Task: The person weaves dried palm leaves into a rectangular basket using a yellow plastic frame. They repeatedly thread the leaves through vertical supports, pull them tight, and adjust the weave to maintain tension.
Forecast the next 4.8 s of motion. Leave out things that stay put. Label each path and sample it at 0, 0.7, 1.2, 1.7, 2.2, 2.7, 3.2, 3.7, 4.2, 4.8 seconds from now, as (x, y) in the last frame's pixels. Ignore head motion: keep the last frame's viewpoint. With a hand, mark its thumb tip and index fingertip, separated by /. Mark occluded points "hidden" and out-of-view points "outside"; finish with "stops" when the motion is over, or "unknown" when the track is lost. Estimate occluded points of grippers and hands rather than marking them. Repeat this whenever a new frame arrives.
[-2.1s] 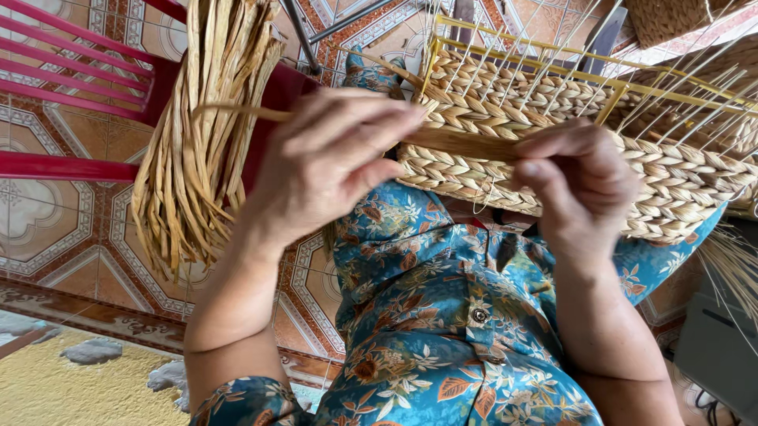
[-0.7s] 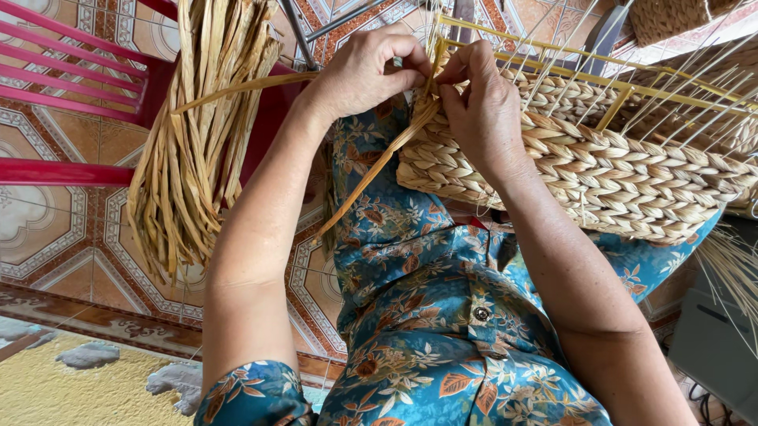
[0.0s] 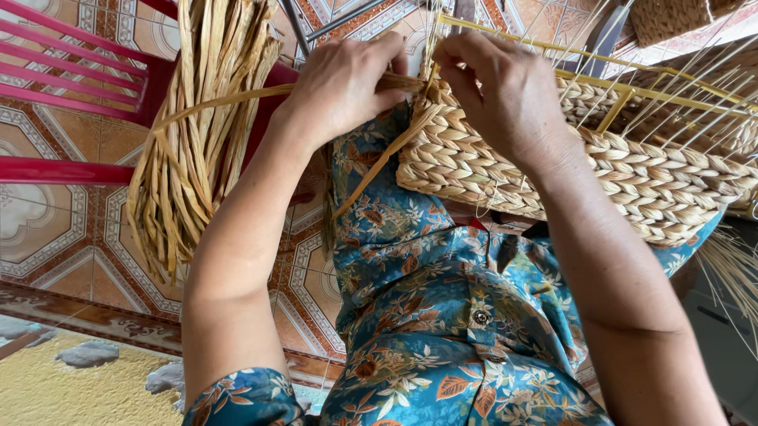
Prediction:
rectangular woven basket with yellow frame: (574, 148) (571, 143) (583, 145) (584, 141) (587, 147) stops
long dried palm leaf strand: (231, 99) (244, 56) (238, 46) (226, 50) (231, 96) (269, 87) (271, 90) (348, 216) (343, 210) (368, 138)
short dried palm leaf strand: (381, 163) (351, 106) (327, 124) (366, 78) (416, 20) (422, 25) (428, 22) (462, 139) (466, 205) (495, 204)
left hand: (396, 92)/(390, 70) (422, 154)/(386, 116) (405, 111)/(407, 107) (409, 89)/(410, 81) (412, 97)/(426, 84) (428, 103)/(442, 91) (417, 91)/(422, 76) (443, 111)/(451, 80) (439, 102)/(445, 84) (424, 98)/(442, 80)
right hand: (447, 65)/(446, 59) (391, 86)/(397, 68) (394, 84)/(401, 62) (402, 85)/(405, 59) (458, 58)/(453, 52) (446, 84)/(464, 67) (453, 111)/(456, 84) (471, 163)/(470, 142) (482, 204)/(461, 186) (482, 76)/(477, 70)

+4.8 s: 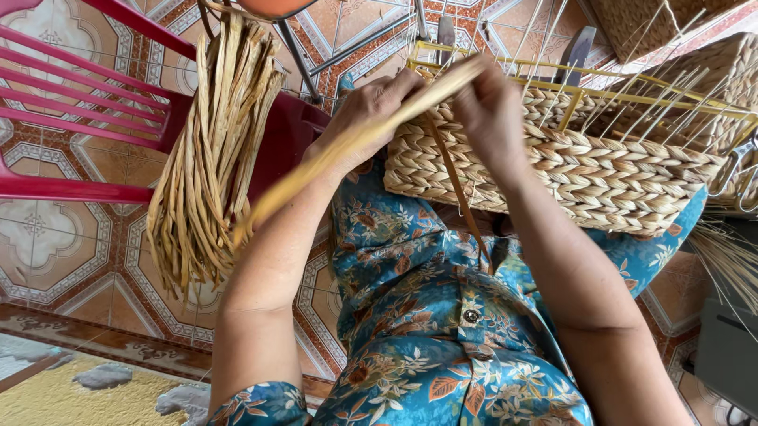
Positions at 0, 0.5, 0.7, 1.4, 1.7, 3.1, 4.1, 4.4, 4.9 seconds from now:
long dried palm leaf strand: (355, 142) (598, 115) (547, 173) (580, 201) (587, 210) (497, 186) (605, 186) (572, 151) (608, 162)
short dried palm leaf strand: (458, 189) (458, 189) (458, 189) (458, 189) (458, 189) (482, 112) (475, 105) (478, 136) (482, 181)
left hand: (405, 106)/(420, 88) (429, 104)/(424, 95) (422, 104)/(419, 93) (423, 99)/(432, 100) (426, 95)/(434, 100) (436, 107)/(444, 106) (466, 105)/(457, 108) (443, 110)/(449, 96) (468, 110)/(468, 112)
right hand: (452, 82)/(448, 77) (653, 119)/(657, 98) (486, 126)/(474, 113) (456, 123)/(475, 95) (456, 125)/(473, 120) (497, 126)/(514, 117) (490, 115)/(495, 112) (471, 110)/(479, 91) (502, 139)/(503, 123)

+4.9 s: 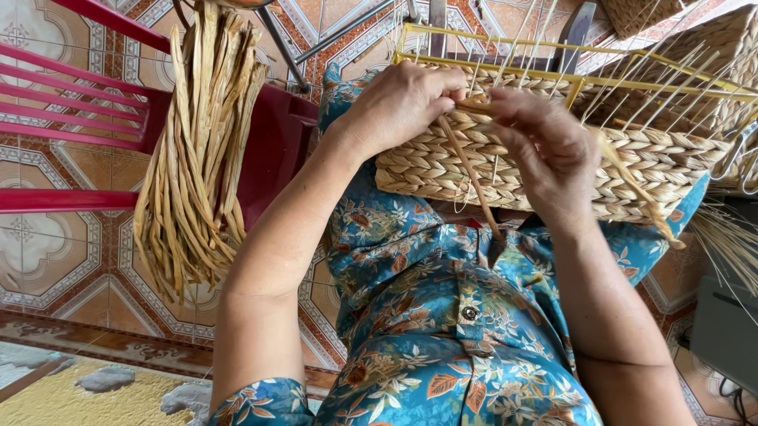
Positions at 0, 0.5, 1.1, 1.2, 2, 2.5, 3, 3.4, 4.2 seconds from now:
long dried palm leaf strand: (606, 151) (668, 253) (491, 117) (495, 125) (525, 188) (525, 190) (606, 193) (595, 84) (580, 120)
short dried palm leaf strand: (474, 178) (472, 168) (461, 130) (480, 119) (510, 105) (505, 123) (495, 123) (487, 123) (506, 169)
left hand: (456, 99)/(456, 101) (457, 92)/(452, 98) (448, 84)/(447, 83) (461, 103)/(464, 107) (466, 102)/(462, 101) (447, 74)/(449, 76) (480, 120)/(482, 112) (475, 103)/(475, 94) (477, 119)/(488, 110)
right hand: (492, 135)/(493, 115) (477, 106)/(495, 112) (486, 160)/(476, 159) (510, 133)/(504, 134) (522, 120)/(540, 100) (536, 132)/(558, 128) (501, 113)/(494, 108) (508, 105)/(511, 98) (568, 129)/(590, 102)

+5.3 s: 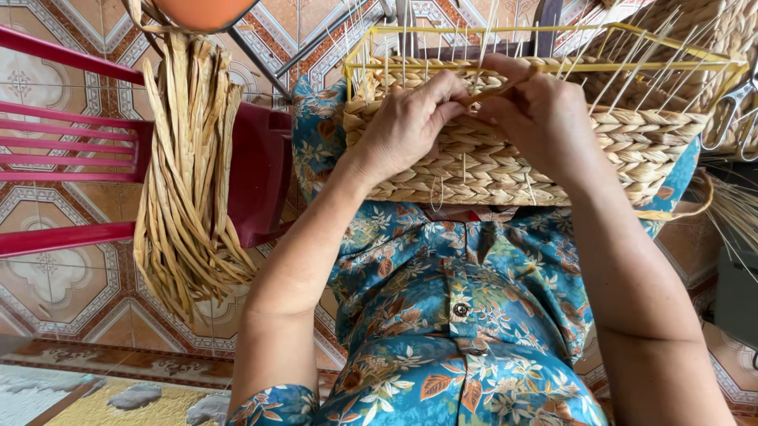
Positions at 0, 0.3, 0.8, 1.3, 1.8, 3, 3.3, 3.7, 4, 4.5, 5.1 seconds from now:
rectangular woven basket with yellow frame: (521, 118) (520, 118) (524, 119) (515, 121) (496, 119) (507, 120) (507, 120) (511, 119) (514, 121) (520, 114) (517, 115)
long dried palm leaf strand: (651, 215) (612, 206) (536, 174) (526, 168) (526, 168) (526, 168) (526, 168) (542, 178) (545, 184) (502, 149) (478, 134)
short dried palm leaf strand: (497, 90) (482, 66) (507, 110) (495, 108) (495, 108) (495, 108) (495, 108) (495, 108) (495, 108) hidden hidden
long dried palm leaf strand: hidden hidden hidden hidden hidden (503, 194) (628, 167) (623, 129) (621, 106) (635, 152) (627, 152)
left hand: (464, 102)/(464, 96) (456, 99)/(458, 94) (477, 116)/(482, 109) (297, 83)/(304, 64) (177, 164)/(167, 167) (462, 218)/(454, 204) (440, 169)/(444, 155) (461, 104)/(457, 94) (464, 110)/(459, 100) (452, 128)/(450, 121) (465, 101)/(455, 97)
right hand: (494, 97)/(495, 67) (476, 102)/(477, 100) (527, 108)/(542, 110) (585, 129)/(584, 130) (618, 149)/(608, 148) (624, 174)/(609, 162) (642, 180)/(643, 171) (618, 187)/(626, 175) (631, 126)/(641, 111) (485, 119)/(488, 96) (483, 131)/(504, 119)

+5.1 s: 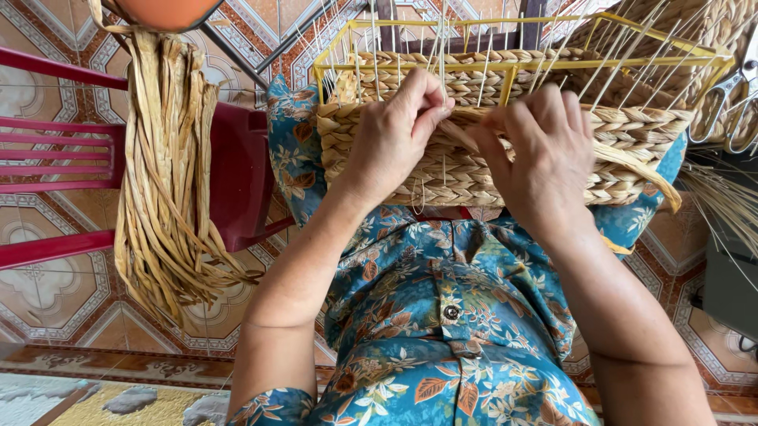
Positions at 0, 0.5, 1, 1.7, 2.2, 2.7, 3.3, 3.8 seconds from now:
rectangular woven basket with yellow frame: (503, 118) (509, 117) (504, 118) (507, 120) (503, 125) (494, 162) (479, 148) (482, 149)
long dried palm leaf strand: (464, 138) (654, 175) (634, 206) (661, 142) (549, 129) (547, 255) (516, 212) (503, 179)
long dried palm leaf strand: (616, 156) (610, 72) (625, 80) (499, 144) (643, 67) (645, 45) outside (571, 15)
left hand: (450, 104)/(440, 101) (475, 98)/(468, 101) (472, 106)/(471, 105) (454, 95)/(458, 86) (497, 106)/(488, 98) (490, 153)/(481, 149) (468, 117)/(467, 117) (477, 123)/(474, 119)
right hand: (469, 136)/(490, 123) (514, 114)/(523, 114) (487, 127)/(489, 122) (517, 158)/(546, 126) (533, 132)/(546, 118) (508, 135)/(513, 115) (494, 116)/(499, 101) (503, 104)/(509, 96)

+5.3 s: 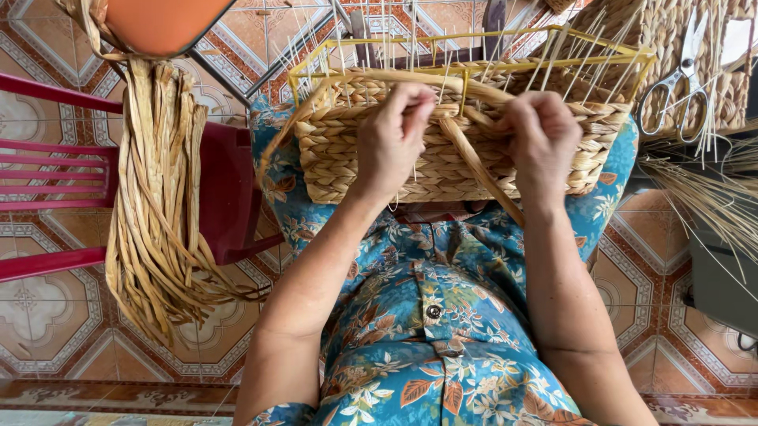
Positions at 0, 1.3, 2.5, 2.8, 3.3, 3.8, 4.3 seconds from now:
rectangular woven basket with yellow frame: (464, 123) (445, 125) (448, 123) (449, 122) (450, 118) (450, 118) (459, 115)
long dried palm leaf strand: (480, 169) (480, 169) (615, 183) (608, 187) (523, 179) (526, 177) (533, 110)
long dried palm leaf strand: (379, 76) (598, 152) (558, 31) (538, 14) (564, 92) (586, 132) (716, 153)
left hand: (430, 106)/(426, 96) (386, 135)/(389, 121) (452, 110)/(453, 104) (451, 102)/(454, 96) (474, 100)/(477, 96) (469, 103)/(475, 97) (478, 115)/(484, 109)
right hand: (516, 104)/(514, 108) (672, 179)/(640, 170) (489, 115)/(491, 94) (472, 115)/(474, 107) (540, 111)/(557, 71) (641, 142)/(657, 144) (563, 134)/(555, 126)

